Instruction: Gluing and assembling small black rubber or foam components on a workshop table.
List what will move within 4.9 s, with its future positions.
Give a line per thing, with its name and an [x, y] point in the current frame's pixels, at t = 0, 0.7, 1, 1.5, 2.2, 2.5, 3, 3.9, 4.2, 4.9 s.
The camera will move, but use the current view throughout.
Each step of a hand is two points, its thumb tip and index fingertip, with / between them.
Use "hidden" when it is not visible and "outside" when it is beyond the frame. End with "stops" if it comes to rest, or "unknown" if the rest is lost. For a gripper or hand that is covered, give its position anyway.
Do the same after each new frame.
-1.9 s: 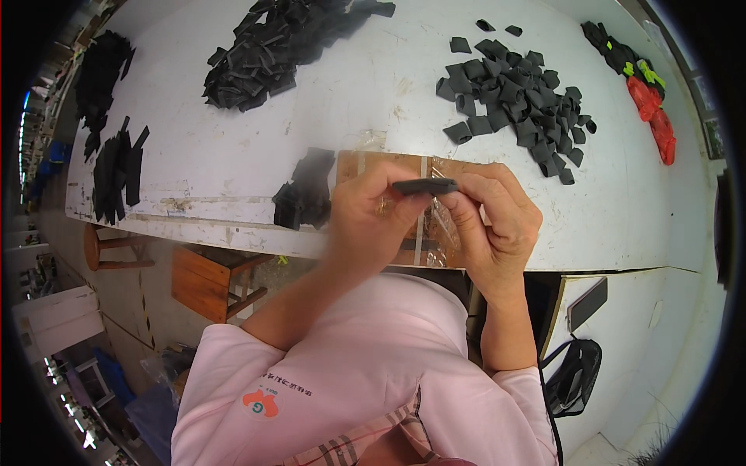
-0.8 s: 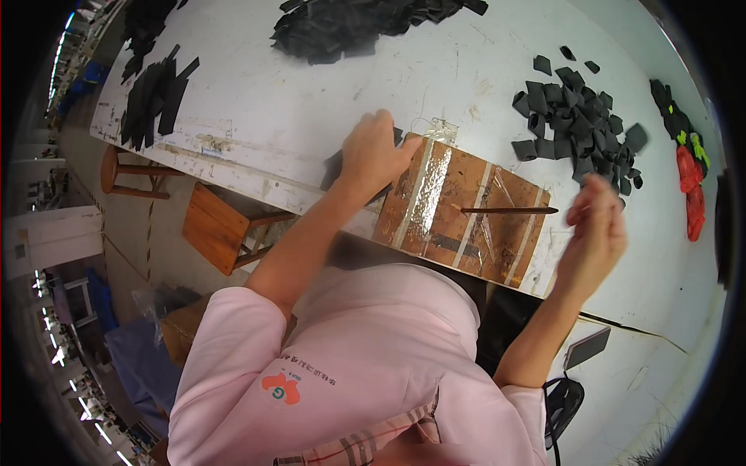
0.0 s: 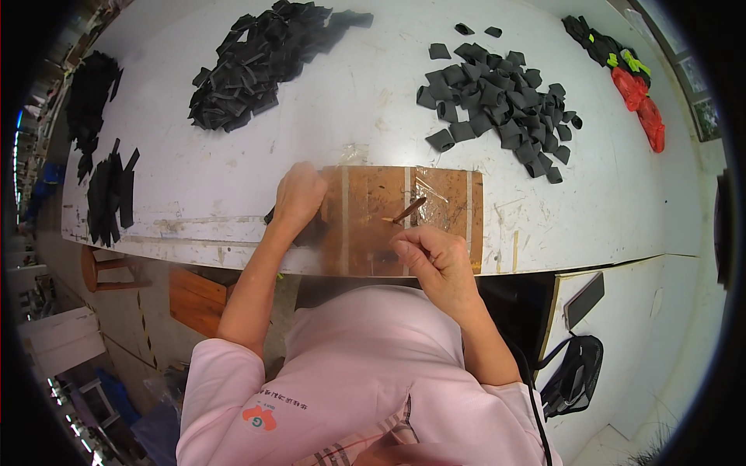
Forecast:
black fabric sleeve piece: hidden [409, 258] [423, 262] [412, 226] [410, 229] [403, 202] [415, 210] [407, 206] [419, 210] [400, 200]
left hand: [319, 174]/[310, 180] [399, 231]/[403, 240] [400, 232]/[408, 236] [408, 240]/[407, 235] [383, 209]/[392, 199] [372, 190]/[394, 178] [404, 228]/[403, 185] [391, 197]/[398, 168] [417, 208]/[423, 174] [391, 195]/[392, 176]
right hand: [400, 246]/[400, 244] [427, 232]/[425, 227] [437, 231]/[433, 229] [414, 243]/[426, 228] [430, 217]/[424, 236] [427, 178]/[421, 203] [429, 183]/[428, 205] [414, 177]/[412, 201] [418, 210]/[433, 187] [423, 206]/[424, 196]

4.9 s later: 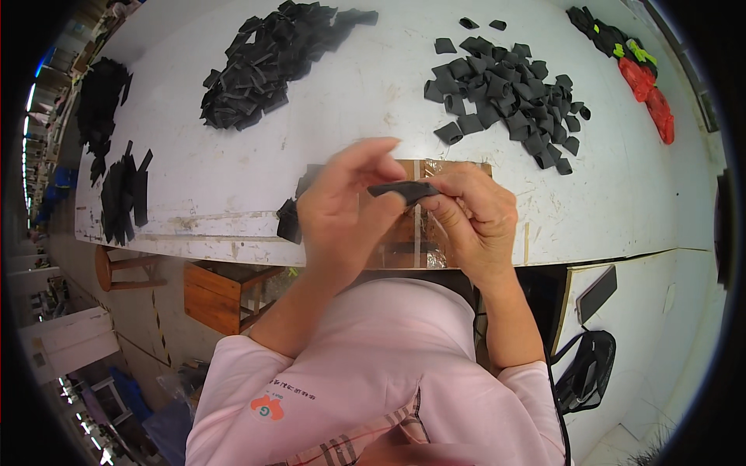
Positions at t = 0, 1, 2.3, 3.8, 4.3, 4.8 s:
black fabric sleeve piece: hidden hidden [423, 218] [418, 221] [412, 181] [418, 196]
left hand: [394, 185]/[395, 167] [336, 164]/[325, 160] [417, 218]/[414, 220] [412, 225]/[411, 209] [377, 177]/[396, 159] [409, 189]/[403, 147]
right hand: [427, 197]/[428, 187] [492, 150]/[479, 150] [429, 230]/[434, 225] [435, 214]/[430, 213] [430, 157]/[431, 187] [431, 171]/[429, 181]

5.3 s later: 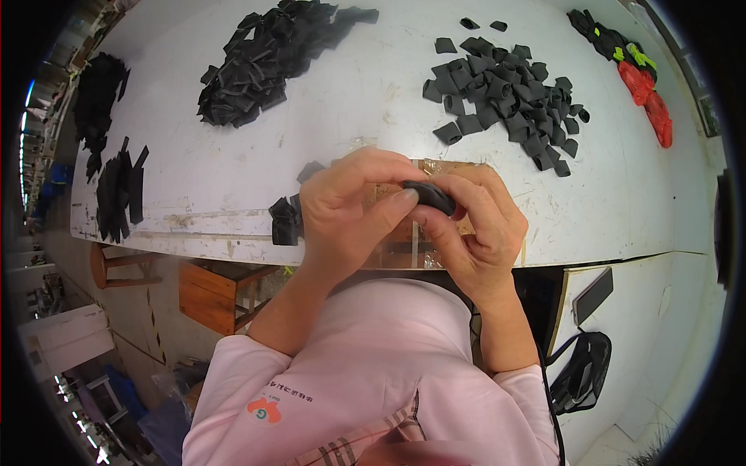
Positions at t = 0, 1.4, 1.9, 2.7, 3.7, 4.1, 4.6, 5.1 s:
black fabric sleeve piece: hidden hidden hidden [430, 245] [424, 206] [422, 218] [414, 200] [425, 199]
left hand: [414, 196]/[418, 177] [376, 191]/[383, 187] [311, 169]/[304, 162] [413, 238]/[418, 232] [413, 206]/[410, 198] [402, 214]/[404, 207] [381, 185]/[400, 165] [415, 192]/[418, 152]
right hand: [413, 218]/[436, 182] [426, 195]/[433, 184] [431, 225]/[427, 219] [435, 244]/[435, 244] [434, 221]/[433, 204] [443, 210]/[439, 223] [428, 173]/[426, 197] [457, 177]/[451, 182]

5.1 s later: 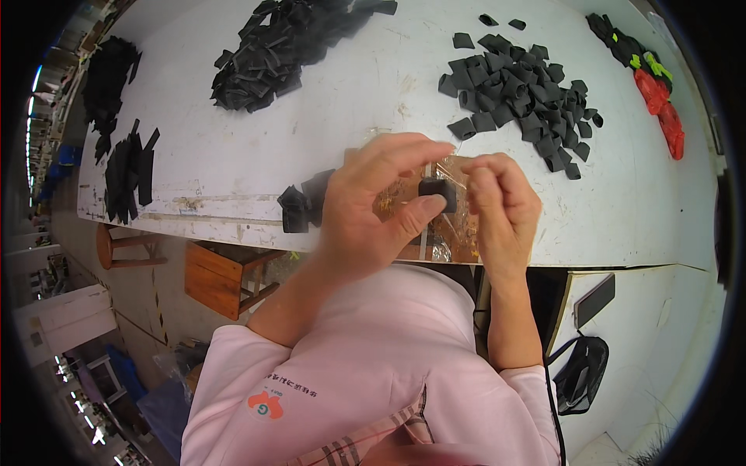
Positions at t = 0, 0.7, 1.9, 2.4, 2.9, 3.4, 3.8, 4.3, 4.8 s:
black fabric sleeve piece: [437, 195] [424, 186] [430, 188] [444, 177] [429, 176] [424, 176] [444, 171] [423, 176] [518, 63]
left hand: [428, 187]/[433, 149] [387, 177]/[396, 168] [423, 188]/[423, 179] [437, 180]/[434, 170] [432, 180]/[433, 172] [417, 171]/[413, 151] [434, 181]/[435, 168] [416, 176]/[417, 169] [390, 181]/[389, 168]
right hand: [469, 174]/[463, 179] [429, 203]/[441, 175] [437, 198]/[440, 186] [438, 186]/[442, 178] [442, 182]/[444, 177] [442, 188]/[439, 175] [444, 183]/[439, 171] [427, 188]/[433, 178] [516, 103]/[507, 109]

